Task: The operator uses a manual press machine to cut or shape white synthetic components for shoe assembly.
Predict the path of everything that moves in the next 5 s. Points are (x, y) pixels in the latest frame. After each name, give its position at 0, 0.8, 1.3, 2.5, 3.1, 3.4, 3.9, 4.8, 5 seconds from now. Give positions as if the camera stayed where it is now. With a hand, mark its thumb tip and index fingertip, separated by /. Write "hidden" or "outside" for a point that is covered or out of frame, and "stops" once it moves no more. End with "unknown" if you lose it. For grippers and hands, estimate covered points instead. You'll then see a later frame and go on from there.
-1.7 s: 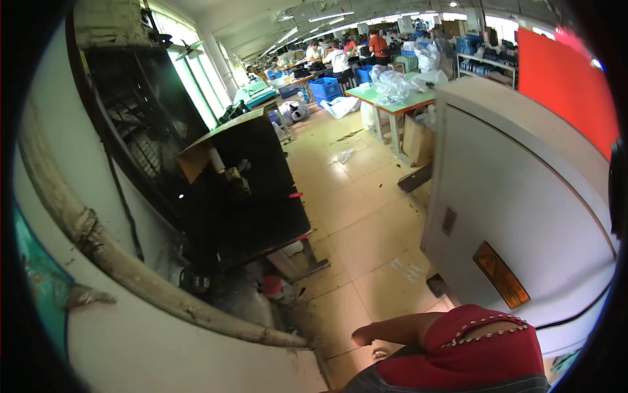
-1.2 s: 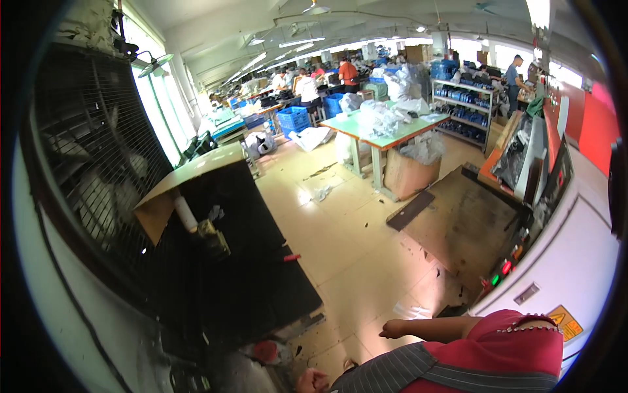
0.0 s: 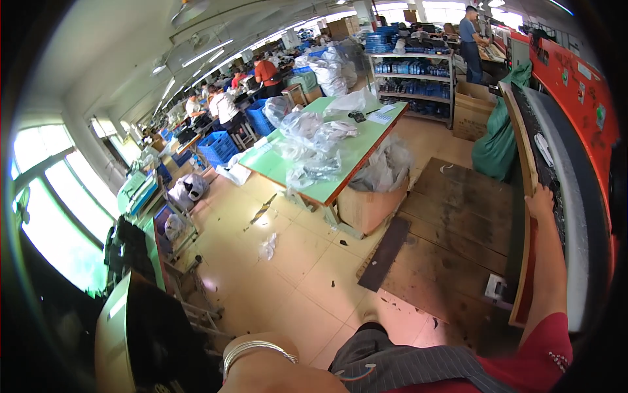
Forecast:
right hand: (528, 199)/(538, 184) (531, 188)/(539, 185) (529, 190)/(540, 193) (574, 172)/(571, 177) unknown

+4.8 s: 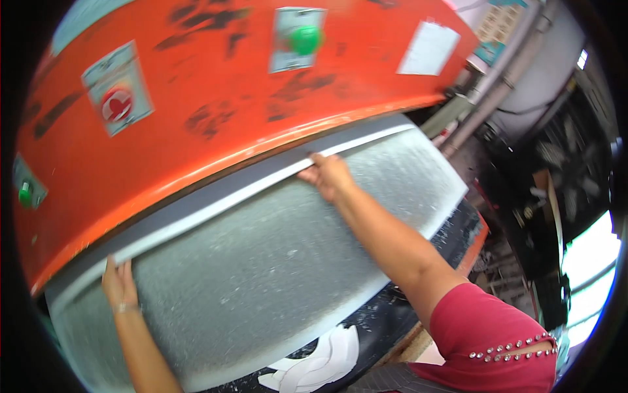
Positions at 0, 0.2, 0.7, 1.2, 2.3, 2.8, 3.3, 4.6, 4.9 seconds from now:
large white synthetic sheet: (245, 187) (260, 209) (279, 222) (239, 267) (119, 303) stops
curved metal cutting die: (417, 283) (417, 283) (417, 283) (417, 283) (404, 283) (300, 388) (155, 358) hidden hidden
pile of white curved pieces: (319, 362) (319, 362) (319, 362) (319, 362) (315, 360) outside outside hidden hidden
left hand: (107, 255)/(113, 251) (122, 312)/(127, 305) (148, 352)/(154, 349) (168, 369)/(164, 362) (322, 368)/(312, 344) outside outside unknown
right hand: (312, 154)/(307, 154) (341, 199)/(334, 199) (367, 252)/(358, 249) (379, 253)/(371, 253) (404, 291)/(410, 267) (321, 390)/(318, 367) (188, 361)/(158, 345) (91, 366)/(80, 348) (89, 364)/(77, 345)

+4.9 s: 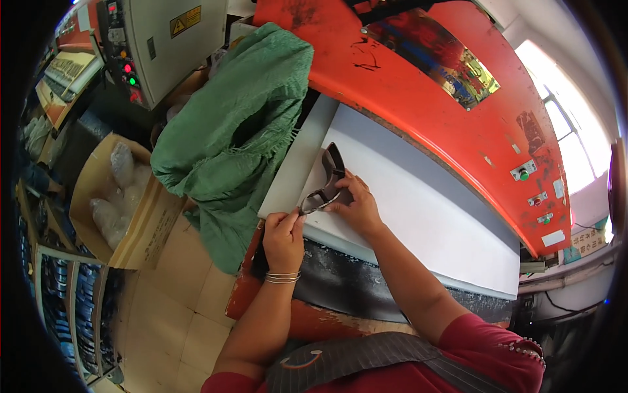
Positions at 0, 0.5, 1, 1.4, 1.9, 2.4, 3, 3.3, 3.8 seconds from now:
curved metal cutting die: (330, 181) (331, 170) (345, 153) (345, 153) (345, 153) (345, 153) (345, 153) (345, 153) (337, 187)
left hand: (302, 219)/(297, 209) (301, 200)/(294, 194) (354, 193)/(345, 176) (505, 251)/(506, 244) (521, 227)/(509, 229) (436, 291)/(425, 292) (433, 301)/(422, 301) (412, 312)/(404, 307) (362, 272)/(351, 240)
right hand: (326, 209)/(339, 185) (324, 192)/(335, 170) (517, 210)/(529, 209) (542, 228)/(543, 227) (555, 234)/(560, 240) (552, 232)/(557, 238) (535, 203)/(545, 195) (404, 233)/(398, 215) (343, 222)/(328, 207)

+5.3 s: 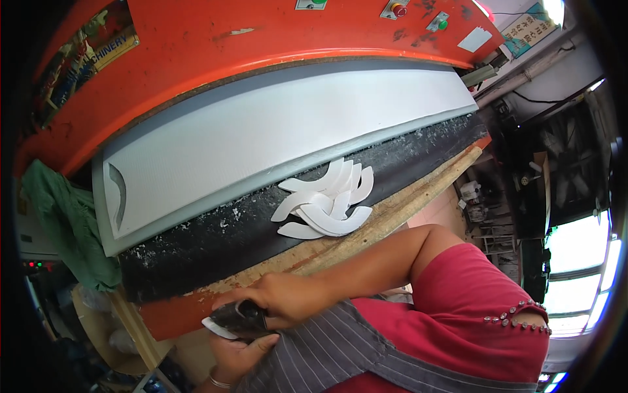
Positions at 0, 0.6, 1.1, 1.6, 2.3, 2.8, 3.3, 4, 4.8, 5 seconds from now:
curved metal cutting die: (238, 316) (197, 295) (290, 164) (302, 129) (310, 132) (310, 132) (310, 132) (247, 146) (129, 178) (126, 182)
white curved cut piece: (218, 328) (203, 325) (184, 355) (177, 310) (190, 305) (198, 306) (227, 287) (234, 226) stops
white curved cut piece: hidden hidden hidden hidden (310, 211) (205, 305) (241, 285) (266, 226) stops
left hand: (271, 339)/(251, 310) (223, 318)/(209, 296) (168, 372)/(169, 368) (158, 334)/(163, 313) (201, 335)/(179, 318) (226, 341)/(188, 311) (259, 330)/(223, 311) (179, 272)/(160, 263) (148, 220)/(134, 211) (145, 220)/(132, 213)
right hand: (259, 327)/(213, 297) (221, 296)/(229, 303) (294, 179)/(293, 197) (310, 146)/(319, 127) (331, 230)/(324, 220) (231, 344)/(208, 344) (278, 205)/(268, 178) (282, 156)/(265, 134) (160, 193)/(151, 168) (161, 196)/(151, 170)

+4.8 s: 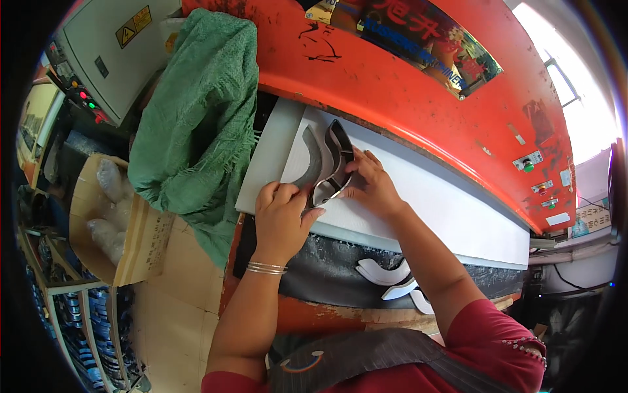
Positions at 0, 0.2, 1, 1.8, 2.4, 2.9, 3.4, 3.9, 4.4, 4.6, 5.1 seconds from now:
curved metal cutting die: (336, 165) (333, 166) (357, 146) (357, 146) (357, 146) (357, 146) (333, 204) (439, 334) (439, 336) (420, 320) (442, 289)
white curved cut piece: hidden hidden hidden hidden hidden hidden hidden hidden (386, 317) (350, 305) (367, 343)
left hand: (322, 214)/(306, 192) (321, 213)/(307, 193) (318, 195)/(300, 171) (525, 179)/(515, 177) (424, 259)/(415, 257) (394, 279)/(383, 280) (302, 234)/(290, 206) (422, 339)/(421, 304) (425, 354)/(422, 335) (414, 324)/(398, 307) (360, 346)/(350, 349)
right hand: (339, 196)/(348, 170) (340, 200)/(348, 172) (354, 189)/(357, 144) (549, 189)/(549, 196) (551, 171)/(559, 166) (371, 191)/(361, 176) (341, 207)/(326, 192) (428, 328)/(426, 297) (396, 340)/(395, 323) (414, 322)/(387, 300) (440, 283)/(416, 282)

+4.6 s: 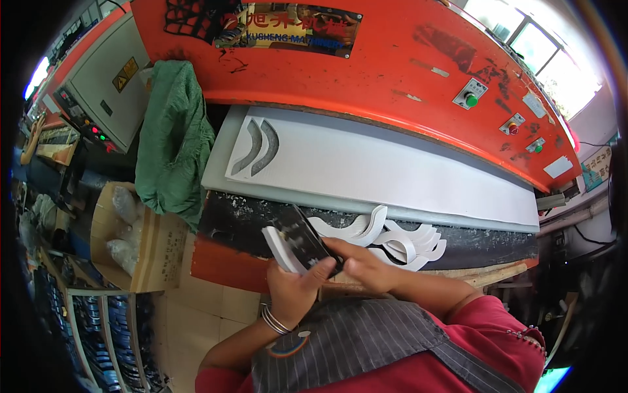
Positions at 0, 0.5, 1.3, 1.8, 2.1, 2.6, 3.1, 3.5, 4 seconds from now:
curved metal cutting die: (306, 241) (347, 220) (284, 151) (285, 143) (287, 137) (282, 122) stops
white curved cut piece: (281, 251) (315, 299) (310, 253) stops
left hand: (333, 264)/(320, 249) (295, 293)/(288, 298) (278, 187)/(264, 171) (278, 183)/(266, 177) (276, 175)/(263, 163) (456, 144)/(449, 138) (415, 163)/(400, 167) (373, 213)/(362, 214) (335, 215)/(329, 200)
right hand: (336, 263)/(315, 247) (370, 226)/(355, 233) (302, 166)/(287, 133) (297, 170)/(300, 123) (298, 161)/(304, 120) (530, 146)/(531, 149) (540, 143)/(534, 149) (492, 87)/(498, 76) (299, 162)/(285, 149)

